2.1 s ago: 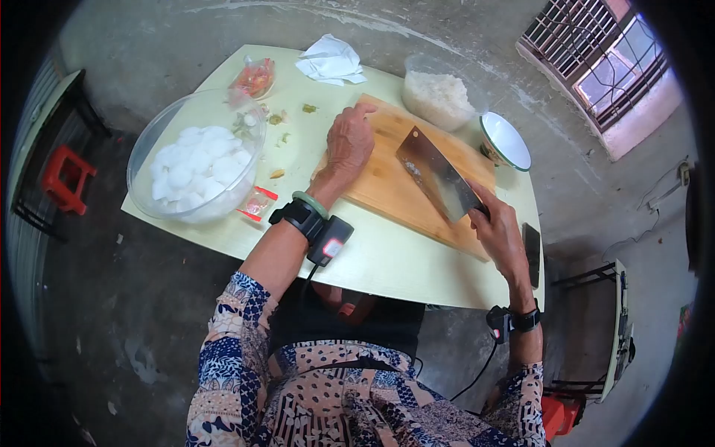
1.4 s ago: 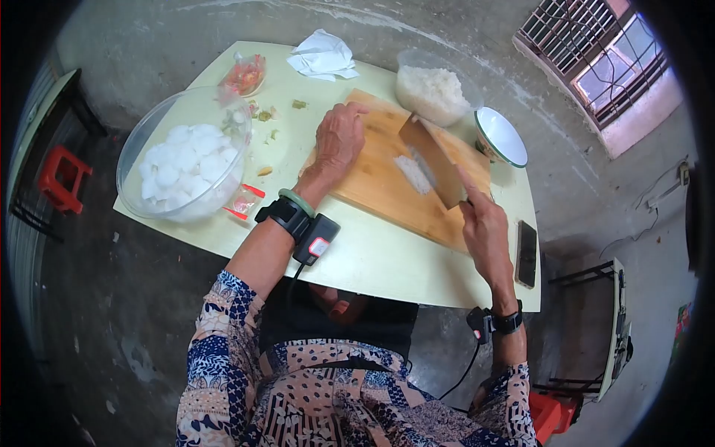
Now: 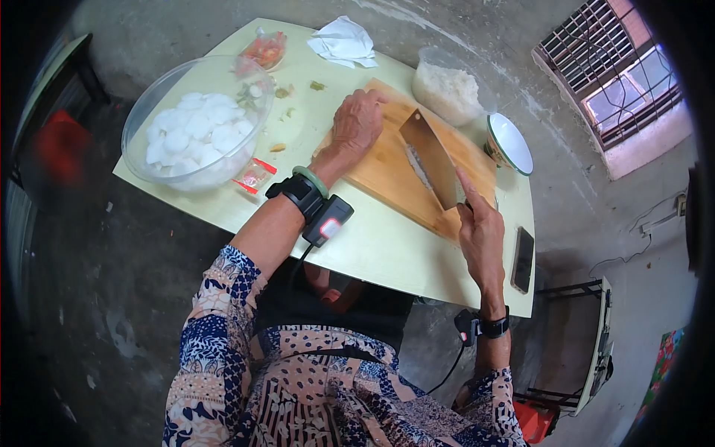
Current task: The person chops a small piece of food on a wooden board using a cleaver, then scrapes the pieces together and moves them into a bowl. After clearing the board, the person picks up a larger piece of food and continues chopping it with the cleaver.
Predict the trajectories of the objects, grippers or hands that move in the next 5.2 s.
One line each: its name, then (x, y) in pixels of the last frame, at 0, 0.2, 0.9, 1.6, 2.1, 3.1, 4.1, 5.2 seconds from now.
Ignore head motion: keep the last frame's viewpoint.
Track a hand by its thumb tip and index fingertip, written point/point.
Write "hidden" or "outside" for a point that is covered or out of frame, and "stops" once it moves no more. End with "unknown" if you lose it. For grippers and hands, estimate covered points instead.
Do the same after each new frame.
steel cleaver with black handle: (432, 159) (430, 160) (442, 156) (430, 144) (425, 144) (429, 149) (428, 159) (426, 162)
left hand: (373, 105)/(382, 97) (375, 106)/(383, 99) (372, 105)/(382, 98) (368, 101)/(375, 91) (368, 95)/(374, 85) (384, 92)/(390, 93) (389, 99)/(380, 105) (389, 99)/(381, 104)
right hand: (464, 212)/(459, 170) (464, 214)/(460, 172) (471, 211)/(471, 169) (479, 174)/(466, 146) (475, 175)/(459, 148) (477, 190)/(462, 158) (476, 202)/(464, 168) (477, 203)/(463, 171)

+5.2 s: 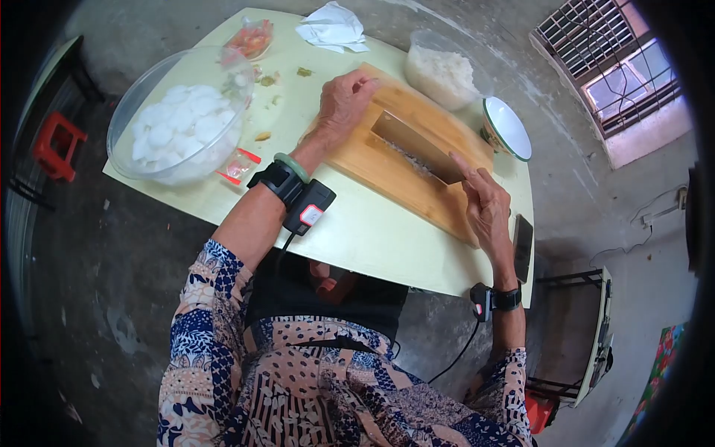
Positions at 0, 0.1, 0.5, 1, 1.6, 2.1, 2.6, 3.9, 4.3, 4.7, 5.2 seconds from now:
steel cleaver with black handle: (418, 146) (425, 141) (421, 140) (422, 134) (425, 122) (426, 123) (419, 127) (422, 137) (416, 143) (417, 144) (422, 130)
left hand: (378, 82)/(370, 88) (376, 81)/(367, 88) (377, 80)/(369, 88) (367, 74)/(368, 79) (365, 73)/(366, 77) (358, 68)/(358, 67) stops
right hand: (472, 189)/(457, 155) (473, 186)/(457, 153) (473, 183)/(458, 149) (475, 176)/(460, 139) (472, 167)/(454, 130) (472, 167)/(456, 131) (469, 168)/(448, 135) (472, 186)/(457, 150) (470, 187)/(453, 153) (470, 189)/(457, 152) (471, 174)/(455, 137)

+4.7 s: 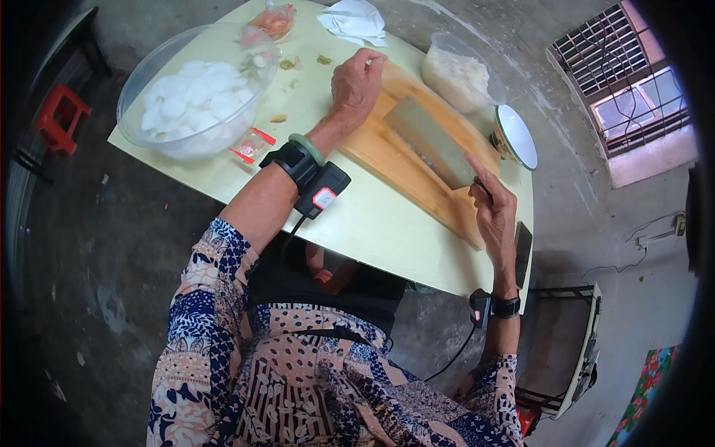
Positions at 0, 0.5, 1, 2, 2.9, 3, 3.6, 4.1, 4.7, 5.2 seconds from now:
steel cleaver with black handle: (431, 142) (437, 129) (430, 128) (450, 125) (453, 161) (445, 156) (455, 129) (445, 133) (438, 129) (432, 129)
small pile of minced white food: (426, 162) (426, 162) (426, 162) (426, 162) (439, 146) (433, 144) (419, 140) stops
left hand: (377, 59)/(380, 57) (379, 61)/(381, 59) (380, 60)/(381, 60) (386, 66)/(386, 68) (422, 144)/(426, 128) (422, 148)/(427, 132) (415, 111)/(412, 109) (410, 110)/(404, 109) (402, 65)/(394, 67) (401, 64)/(393, 64)
right hand: (479, 191)/(471, 153) (480, 177)/(469, 139) (474, 180)/(464, 140) (481, 178)/(482, 138) (469, 202)/(470, 174) (461, 196)/(462, 168) (477, 191)/(478, 145) (472, 184)/(474, 142) (465, 186)/(461, 141) (462, 189)/(458, 145)

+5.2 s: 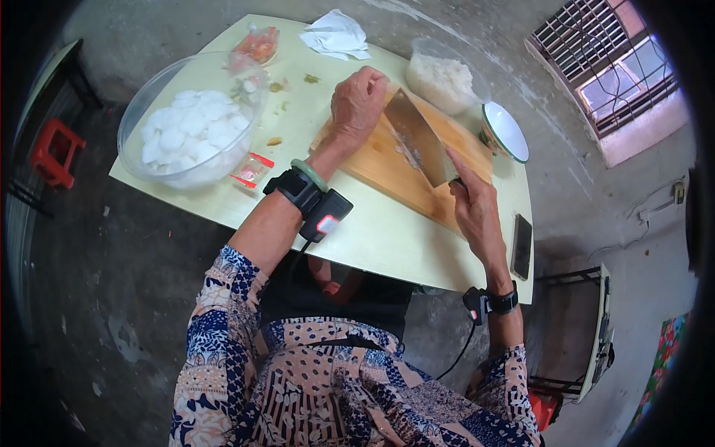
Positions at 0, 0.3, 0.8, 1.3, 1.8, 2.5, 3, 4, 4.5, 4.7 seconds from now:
steel cleaver with black handle: (421, 137) (423, 140) (420, 137) (420, 134) (421, 134) (435, 124) (434, 124) (439, 138) (431, 133) (437, 133)
right hand: (457, 190)/(448, 150) (457, 190)/(450, 153) (459, 186)/(455, 143) (459, 184)/(452, 143) (465, 178)/(453, 136) (467, 180)/(461, 140) (466, 181)/(460, 140) (469, 189)/(461, 146) (463, 182)/(456, 143) (472, 179)/(465, 140)

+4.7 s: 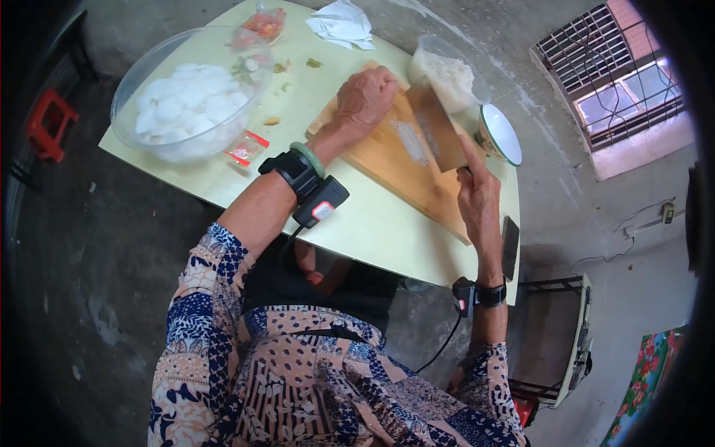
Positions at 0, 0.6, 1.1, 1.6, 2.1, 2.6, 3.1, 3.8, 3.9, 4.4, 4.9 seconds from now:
steel cleaver with black handle: (437, 127) (435, 129) (429, 127) (424, 126) (417, 127) (416, 125) (425, 128) (433, 136) (443, 126) (441, 137) (418, 131)
left hand: (394, 81)/(387, 81) (394, 82)/(385, 83) (390, 71)/(385, 70) (383, 62)/(383, 62) (381, 59)/(382, 61) (382, 60)/(380, 61) (383, 61)/(381, 62) (387, 64)/(385, 65) (385, 65)/(383, 67) (387, 91)/(393, 89) (375, 77)/(387, 74)
right hand: (468, 176)/(464, 137) (461, 186)/(458, 143) (457, 178)/(453, 139) (455, 181)/(450, 138) (454, 180)/(446, 137) (454, 179)/(445, 135) (458, 182)/(453, 139) (467, 187)/(464, 146) (468, 183)/(467, 143) (467, 186)/(463, 148) (452, 187)/(446, 143)

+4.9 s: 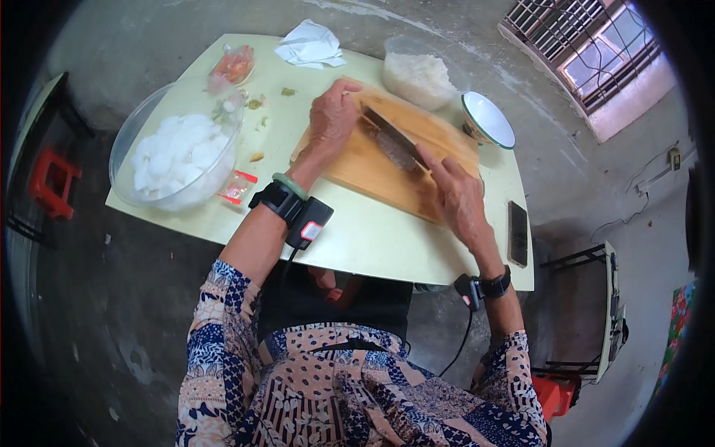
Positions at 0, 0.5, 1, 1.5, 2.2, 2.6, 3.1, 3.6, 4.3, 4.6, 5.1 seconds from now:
steel cleaver with black handle: (395, 137) (459, 141) (418, 147) (451, 167) (401, 121) (411, 131) (363, 126) (381, 130) (413, 116) (396, 130) (390, 160)
left hand: (345, 94)/(356, 87) (348, 103)/(358, 96) (351, 104)/(360, 98) (361, 105)/(368, 101) (337, 92)/(345, 82) (326, 87)/(334, 77) (312, 70)/(318, 64) (307, 70)/(315, 65) (376, 111)/(386, 108) (321, 77)/(330, 64) (316, 78)/(324, 64)
right hand: (441, 185)/(424, 143) (485, 189)/(479, 149) (454, 203)/(444, 161) (473, 228)/(470, 183) (441, 162)/(428, 127) (453, 176)/(441, 141) (395, 167)/(384, 128) (406, 174)/(399, 142) (457, 157)/(449, 127) (454, 168)/(437, 141) (445, 201)/(434, 172)

